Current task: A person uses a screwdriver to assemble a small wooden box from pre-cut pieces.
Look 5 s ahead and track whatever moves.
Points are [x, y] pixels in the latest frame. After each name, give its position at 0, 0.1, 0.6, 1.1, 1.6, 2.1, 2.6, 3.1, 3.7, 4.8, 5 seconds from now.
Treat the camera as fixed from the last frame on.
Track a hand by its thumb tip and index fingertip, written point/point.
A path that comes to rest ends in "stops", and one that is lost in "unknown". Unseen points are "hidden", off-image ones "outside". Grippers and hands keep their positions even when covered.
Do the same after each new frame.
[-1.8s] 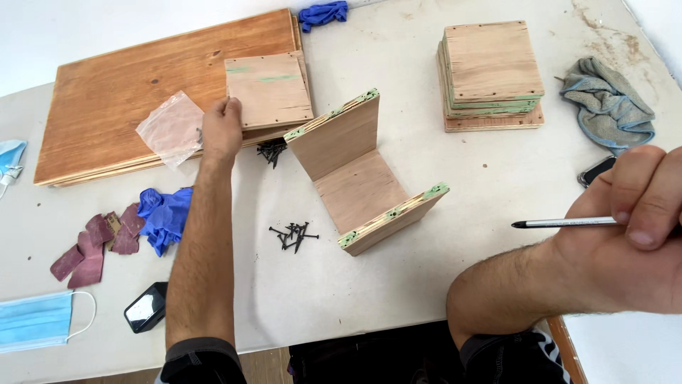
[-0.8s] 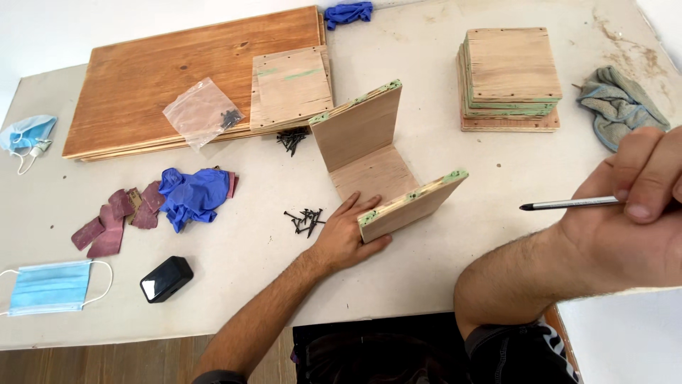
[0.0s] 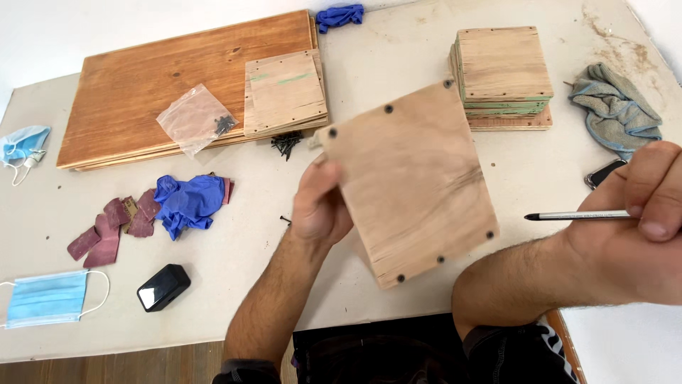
U-shaped plywood box assembly: [410, 183] [412, 192] [413, 158] [381, 157] [366, 154] [369, 155] [371, 154] [374, 156] [369, 155] stops
yellow and black screwdriver: [655, 214] [651, 211] [524, 102] [440, 99] [394, 117] [391, 115] [404, 134] [392, 130] [378, 130] [389, 132] [398, 130]
black screw: [401, 278] [391, 279] [381, 222] [378, 208] [378, 208] hidden hidden hidden [371, 209] hidden hidden
black screw: [448, 83] [453, 96] [456, 85] hidden hidden hidden hidden hidden hidden hidden hidden
left hand: [340, 167]/[365, 143] [340, 149]/[368, 124] [357, 115]/[378, 119] [311, 114]/[319, 130] [389, 197]/[392, 201] [389, 205]/[391, 208] [390, 214]/[389, 209] [393, 212]/[401, 160] [385, 193]/[388, 190] [398, 209]/[384, 202] [400, 209]/[398, 189]
right hand: outside/[680, 235] outside/[677, 226] [525, 102]/[540, 28] [401, 107]/[442, 66] [359, 131]/[395, 74] [354, 135]/[383, 93] [358, 161]/[396, 89] [397, 150]/[410, 44] [382, 150]/[403, 48] [395, 158]/[400, 78] [358, 171]/[410, 89]

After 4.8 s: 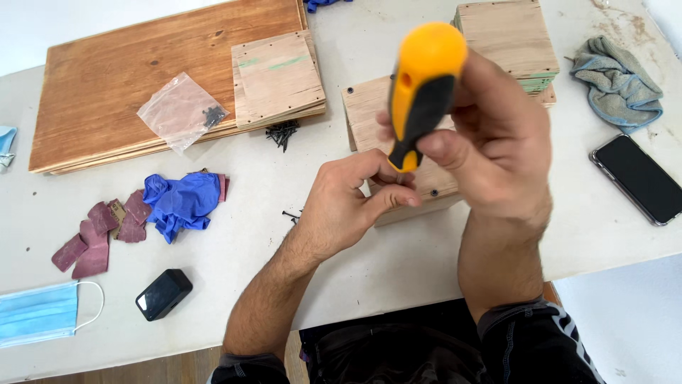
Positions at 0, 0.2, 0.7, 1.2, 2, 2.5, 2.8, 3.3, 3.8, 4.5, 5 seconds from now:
U-shaped plywood box assembly: [403, 144] [403, 143] [401, 141] [402, 142] [406, 142] [406, 142] [406, 141] [407, 141] [403, 140] [404, 140] [417, 142]
yellow and black screwdriver: [419, 115] [430, 113] [448, 115] [444, 115] [432, 113] [426, 121] [446, 123] [433, 110] [456, 104] [419, 98] [492, 103]
left hand: [420, 199]/[404, 191] [422, 199]/[419, 177] [409, 194]/[420, 185] [424, 201]/[401, 195] [406, 190]/[419, 189] [420, 204]/[401, 190] [418, 199]/[415, 198] [424, 200]/[399, 190] [430, 203]/[398, 186] [402, 194]/[406, 200] [403, 203]/[408, 196]
right hand: [429, 145]/[430, 53] [385, 161]/[443, 65] [393, 177]/[445, 48] [400, 175]/[456, 46] [470, 122]/[450, 18] [461, 132]/[434, 32] [416, 165]/[440, 67] [435, 147]/[441, 49] [396, 157]/[435, 38] [397, 143]/[402, 111] [432, 128]/[455, 20]

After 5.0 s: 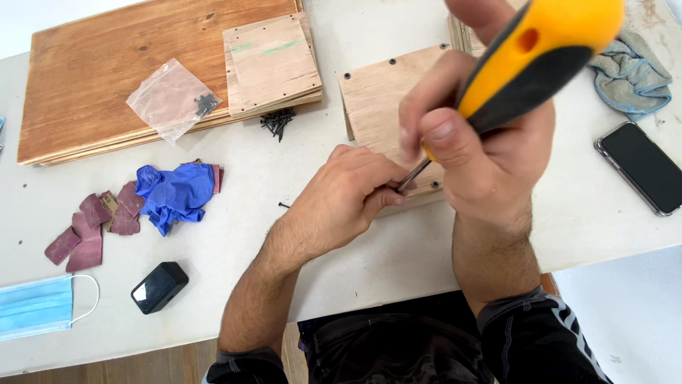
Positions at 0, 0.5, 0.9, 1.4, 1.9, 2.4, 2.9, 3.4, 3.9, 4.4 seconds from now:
U-shaped plywood box assembly: [407, 129] [407, 129] [407, 129] [407, 129] [416, 135] [395, 149] [399, 145] [415, 146] [414, 142] [422, 140]
yellow and black screwdriver: [499, 91] [610, 135] [608, 96] [615, 51] [668, 32] outside [678, 69] [507, 96] [497, 111] [523, 140]
black screw: [397, 192] [362, 181] [301, 211] hidden hidden hidden hidden hidden hidden hidden
black screw: [443, 46] [443, 46] [443, 46] [443, 46] [443, 46] [477, 154] [423, 213] hidden hidden hidden
left hand: [400, 197]/[406, 190] [397, 202]/[385, 185] [310, 214]/[305, 209] [376, 158]/[371, 144] [374, 204]/[376, 180] [303, 99]/[320, 114] [361, 24]/[383, 53] [447, 214]/[452, 209] [447, 212]/[442, 208] [451, 211]/[462, 210]
right hand: [432, 119]/outside [679, 68]/[613, 123] [681, 51]/[654, 5] outside outside outside outside [469, 116]/[465, 43] [441, 153]/[559, 25] [593, 68]/[532, 14]

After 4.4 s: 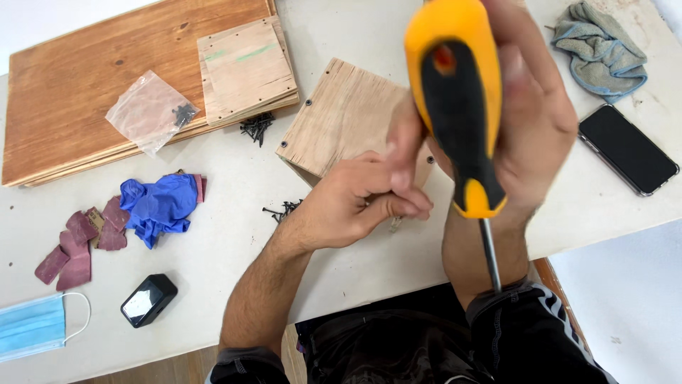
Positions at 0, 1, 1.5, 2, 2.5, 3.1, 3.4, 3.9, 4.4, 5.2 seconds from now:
yellow and black screwdriver: [465, 133] [451, 105] [458, 102] [425, 124] [445, 135] [458, 141] [453, 109] [448, 115] [441, 118] [427, 125]
black screw: hidden [413, 201] [412, 197] hidden hidden hidden hidden hidden hidden [419, 214]
left hand: [418, 206]/[428, 205] [419, 206]/[429, 205] [416, 204]/[421, 204] [417, 206]/[428, 209] [416, 209]/[422, 206] [430, 215]/[420, 197] [421, 204]/[408, 205] [426, 210]/[428, 207] [417, 202]/[424, 207] [414, 204]/[428, 206]
right hand: [517, 59]/[461, 8] [434, 150]/[513, 26] [412, 171]/[535, 33] [434, 153]/[482, 14] [462, 179]/[475, 21] [504, 167]/outside [403, 139]/[516, 21] [407, 151]/[509, 26] [403, 157]/[511, 34] [491, 96]/outside

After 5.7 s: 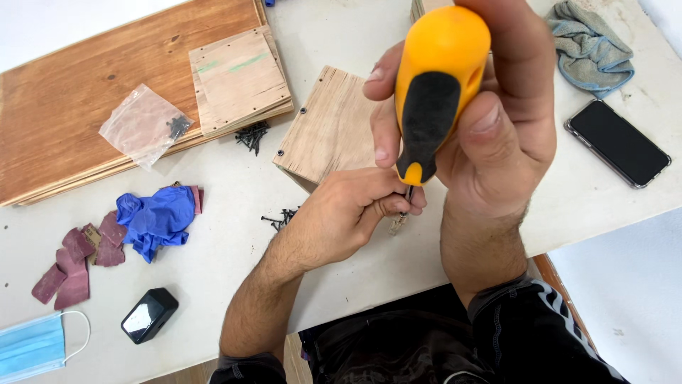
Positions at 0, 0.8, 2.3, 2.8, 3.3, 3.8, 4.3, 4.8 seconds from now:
yellow and black screwdriver: [429, 115] [443, 107] [425, 124] [423, 134] [436, 119] [422, 117] [474, 111] [478, 100]
left hand: [405, 198]/[418, 204] [389, 203]/[422, 197] [431, 215]/[428, 200] [421, 209]/[419, 178] [434, 211]/[427, 199] [425, 214]/[420, 188] [405, 205]/[424, 204] [416, 209]/[414, 219]
right hand: [491, 109]/outside [388, 186]/[502, 8] [392, 169]/[460, 28] [393, 205]/[476, 32] [390, 175]/[432, 27] [390, 170]/[436, 34] [410, 155]/[475, 8] [419, 142]/[487, 8]

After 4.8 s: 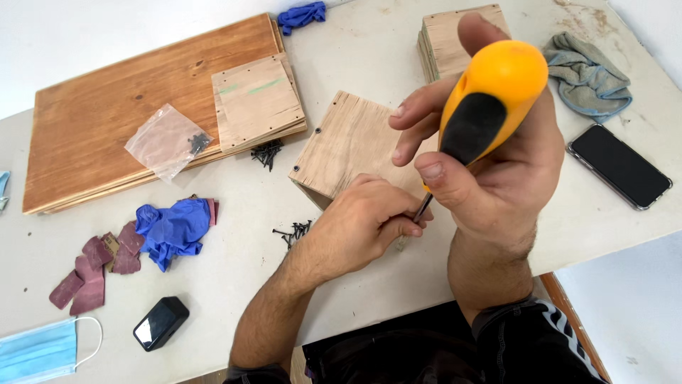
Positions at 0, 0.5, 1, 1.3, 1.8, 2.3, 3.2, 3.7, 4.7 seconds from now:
U-shaped plywood box assembly: [369, 167] [367, 165] [367, 166] [368, 165] [374, 166] [374, 166] [372, 156] [388, 157] [377, 149]
yellow and black screwdriver: [473, 123] [482, 124] [479, 123] [498, 123] [584, 123] [524, 145] [543, 149] [537, 138] [432, 94]
black screw: [415, 222] [415, 221] [415, 220] [415, 220] [366, 211] [294, 240] hidden hidden hidden
left hand: [420, 222]/[419, 231] [431, 234]/[424, 216] [438, 245]/[418, 215] [424, 225]/[432, 212] [393, 238]/[388, 211] [288, 240]/[296, 232] [334, 194]/[300, 165] [318, 183]/[319, 135] [403, 191]/[407, 170]
right hand: [422, 158]/[479, 47] [445, 156]/[495, 24] [441, 157]/[488, 34] [474, 151]/[510, 24] [648, 104]/[588, 97] [569, 136]/[523, 105] [584, 127]/[540, 110] [583, 105]/[536, 103] [395, 104]/[468, 25]

